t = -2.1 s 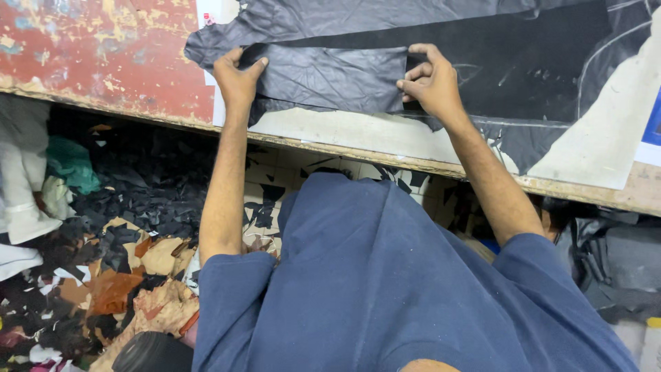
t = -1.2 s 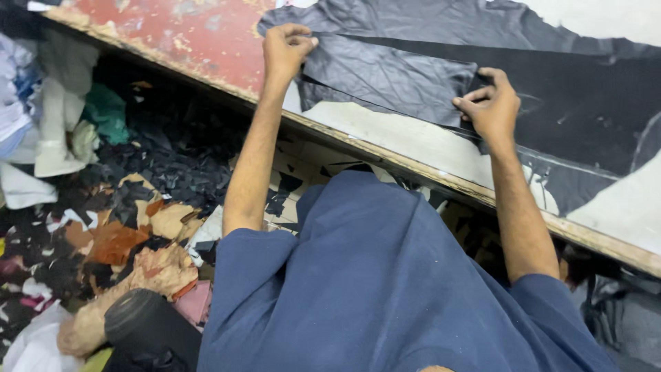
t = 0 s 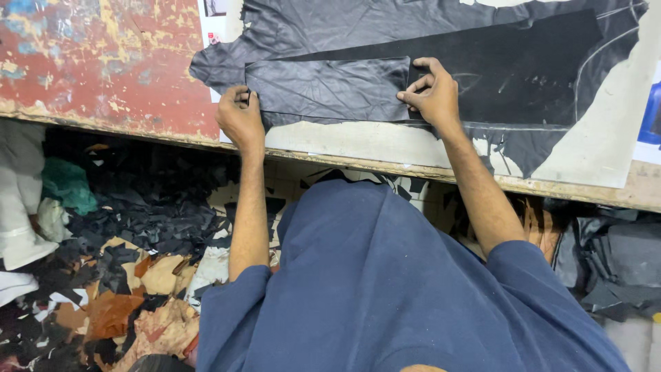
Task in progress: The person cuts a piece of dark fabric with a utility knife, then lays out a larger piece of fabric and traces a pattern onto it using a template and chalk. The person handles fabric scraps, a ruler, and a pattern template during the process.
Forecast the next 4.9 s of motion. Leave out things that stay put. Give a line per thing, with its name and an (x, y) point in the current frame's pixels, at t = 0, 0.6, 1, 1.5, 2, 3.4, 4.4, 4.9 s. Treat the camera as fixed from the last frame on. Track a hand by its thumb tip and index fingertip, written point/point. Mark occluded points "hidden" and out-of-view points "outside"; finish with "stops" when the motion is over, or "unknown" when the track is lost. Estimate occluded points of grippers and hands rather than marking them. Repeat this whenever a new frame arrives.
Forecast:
small dark grey leather panel: (326, 89) (329, 89) (329, 89) (337, 88) (343, 82) stops
left hand: (254, 89)/(245, 85) (253, 88)/(244, 82) (252, 89)/(242, 86) (264, 72)/(253, 67) (258, 69)/(247, 65) (270, 87)/(259, 79) stops
right hand: (398, 93)/(413, 60) (399, 95)/(414, 64) (396, 96)/(414, 65) (395, 94)/(411, 64) (416, 82)/(425, 58) (416, 89)/(431, 63) stops

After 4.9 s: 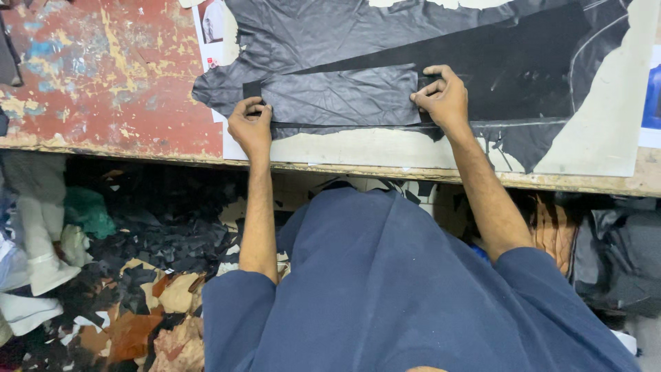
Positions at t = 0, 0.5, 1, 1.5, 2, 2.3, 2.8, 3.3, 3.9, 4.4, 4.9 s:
small dark grey leather panel: (341, 97) (361, 8) (361, 8) (361, 8) (361, 8) (361, 8) hidden hidden hidden hidden hidden
long black sleeve pattern template: (454, 68) (454, 68) (460, 74) (487, 53) (386, 3) outside (339, 12) (336, 8) outside stops
pale yellow tailor's chalk: hidden hidden hidden hidden (487, 90) (467, 92) (409, 81) (412, 122) (438, 92) (413, 81) (473, 56)
left hand: (271, 103)/(259, 97) (338, 47)/(315, 7) (379, 65)/(367, 55) (377, 29)/(372, 29) outside outside (233, 39)/(208, 29) (242, 35)/(222, 23) outside outside outside
right hand: (410, 95)/(422, 72) (421, 68)/(427, 42) (632, 109)/(657, 85) (597, 85)/(637, 56) (488, 103)/(510, 74) (463, 98)/(468, 86) (407, 83)/(411, 65) (411, 129)/(415, 108) (443, 96)/(445, 86) (426, 80)/(419, 75) (495, 55)/(483, 48)

